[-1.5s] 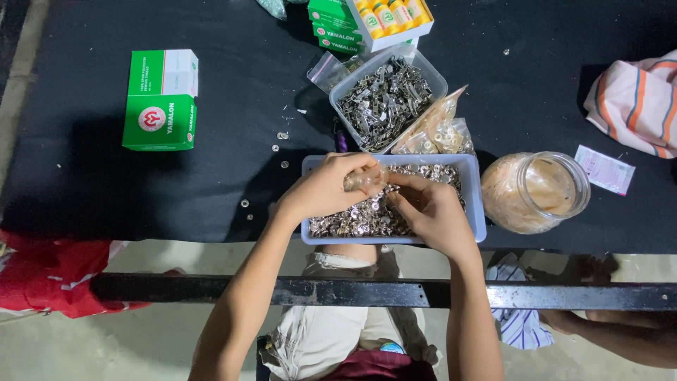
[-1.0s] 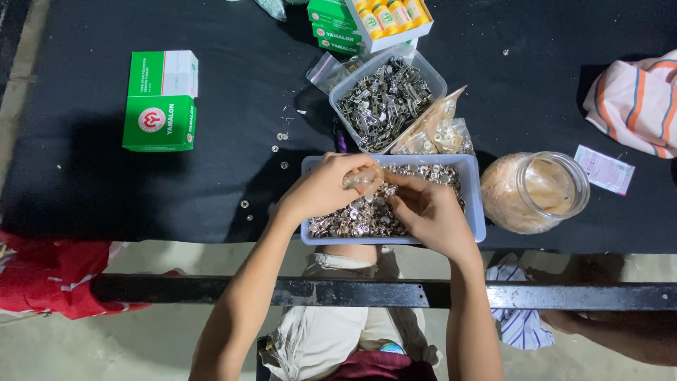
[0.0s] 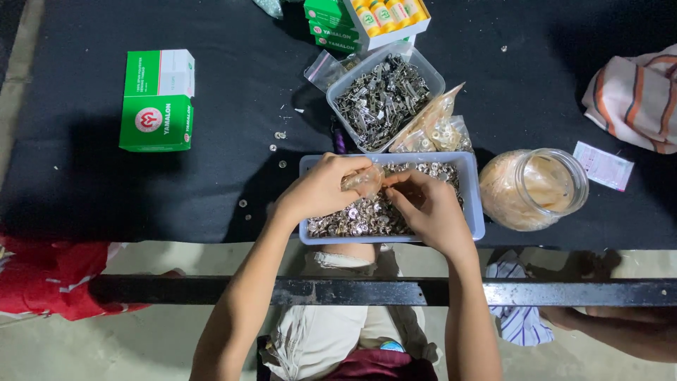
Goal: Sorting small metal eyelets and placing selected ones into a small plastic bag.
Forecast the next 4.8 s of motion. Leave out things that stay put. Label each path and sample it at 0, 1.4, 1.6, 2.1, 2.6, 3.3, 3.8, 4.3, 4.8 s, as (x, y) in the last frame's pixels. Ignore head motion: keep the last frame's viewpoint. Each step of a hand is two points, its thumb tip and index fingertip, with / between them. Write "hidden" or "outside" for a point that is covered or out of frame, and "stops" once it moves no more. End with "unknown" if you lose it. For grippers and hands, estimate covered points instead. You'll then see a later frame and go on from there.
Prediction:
small clear plastic bag of eyelets: (364, 181) (365, 188) (364, 188) (364, 191) (363, 184) (365, 192) (364, 192) (362, 196) (361, 186)
left hand: (364, 195)/(374, 180) (364, 200)/(382, 174) (364, 200)/(381, 175) (361, 199)/(365, 192) (357, 191)/(372, 178) (369, 203)/(369, 192) (360, 200)/(371, 190) (368, 220)/(375, 192) (360, 195)/(374, 186)
right hand: (392, 197)/(385, 182) (387, 196)/(384, 180) (384, 197)/(383, 182) (376, 204)/(377, 180) (380, 202)/(378, 182) (392, 180)/(379, 168) (388, 188)/(381, 171) (377, 199)/(382, 185) (379, 208)/(380, 187)

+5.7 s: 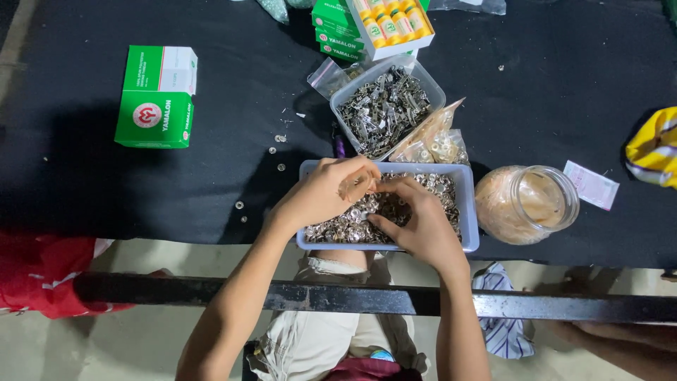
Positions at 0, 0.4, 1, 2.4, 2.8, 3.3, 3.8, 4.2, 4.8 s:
small clear plastic bag of eyelets: (357, 185) (362, 197) (360, 198) (359, 193) (360, 201) (354, 182) (353, 181) (358, 182) (359, 186)
left hand: (369, 187)/(377, 183) (375, 212)/(377, 194) (355, 202)/(376, 190) (378, 212)/(373, 195) (371, 217)/(365, 201) (366, 169)/(356, 183) (376, 176)/(359, 181) (370, 177)/(358, 189) (375, 193)/(368, 194)
right hand: (374, 219)/(373, 184) (390, 197)/(384, 190) (380, 205)/(380, 195) (385, 199)/(383, 194) (370, 208)/(368, 202) (374, 211)/(375, 195) (378, 212)/(377, 200) (359, 235)/(376, 188) (373, 218)/(380, 192)

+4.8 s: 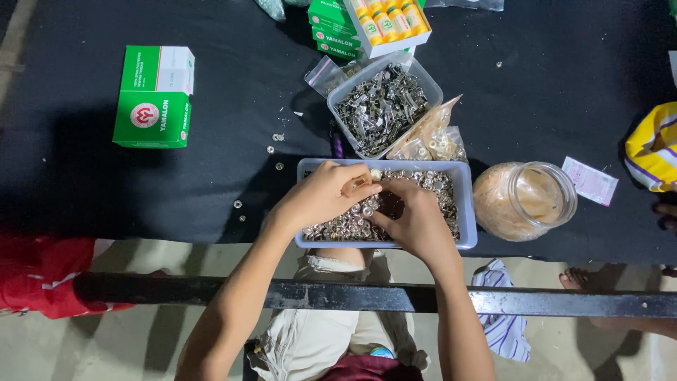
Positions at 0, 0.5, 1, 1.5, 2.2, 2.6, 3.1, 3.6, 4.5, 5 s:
left hand: (372, 191)/(365, 192) (371, 201)/(374, 190) (367, 193)/(376, 186) (364, 188)/(375, 184) (367, 192)/(371, 186) (366, 179)/(368, 179) (370, 195)/(372, 189) (369, 199)/(378, 189) (370, 191)/(376, 187) (369, 213)/(389, 175)
right hand: (371, 216)/(377, 190) (377, 212)/(374, 190) (382, 203)/(378, 189) (382, 204)/(381, 190) (391, 205)/(382, 187) (358, 234)/(378, 176) (370, 212)/(374, 189) (380, 207)/(379, 189) (378, 200)/(377, 188) (372, 201)/(372, 196)

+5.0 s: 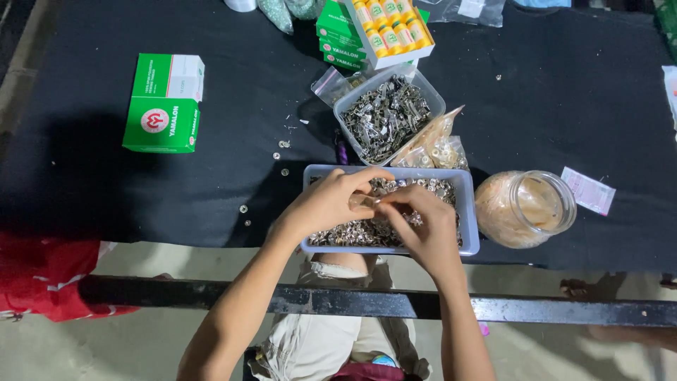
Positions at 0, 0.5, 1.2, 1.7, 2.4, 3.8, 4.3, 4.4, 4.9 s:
small clear plastic bag of eyelets: (365, 201) (366, 200) (372, 206) (431, 182) (421, 190) (459, 145) stops
left hand: (374, 217)/(394, 180) (379, 212)/(372, 196) (392, 207)/(392, 182) (387, 228)/(379, 204) (369, 218)/(381, 212) (375, 219)/(378, 212) (383, 228)/(375, 213) (381, 226)/(377, 211) (383, 259)/(392, 219)
right hand: (379, 205)/(378, 200) (405, 199)/(385, 195) (388, 204)/(386, 200) (444, 185)/(444, 182) (436, 192)/(431, 181) (508, 163)/(524, 142) (512, 197)/(520, 237) (508, 192)/(508, 237) (516, 198)/(529, 198)

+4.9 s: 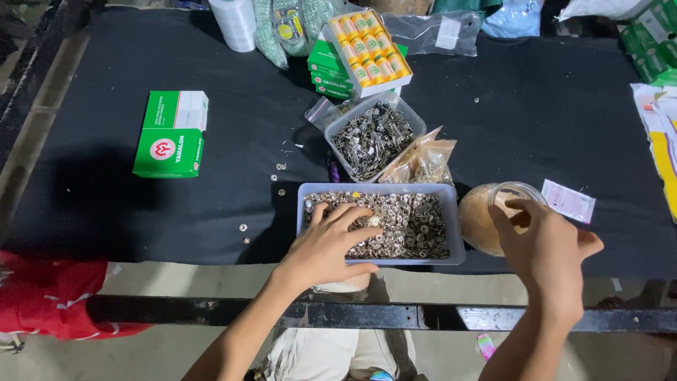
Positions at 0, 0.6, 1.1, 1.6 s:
empty small clear plastic bag: hidden hidden (561, 203) (381, 245)
left hand: (374, 269)/(381, 232) (378, 257)/(375, 232) (407, 255)/(412, 237) (370, 232)/(380, 221)
right hand: (491, 206)/(505, 207) (522, 219)/(516, 206) (604, 216)/(601, 213) (407, 263)/(407, 248)

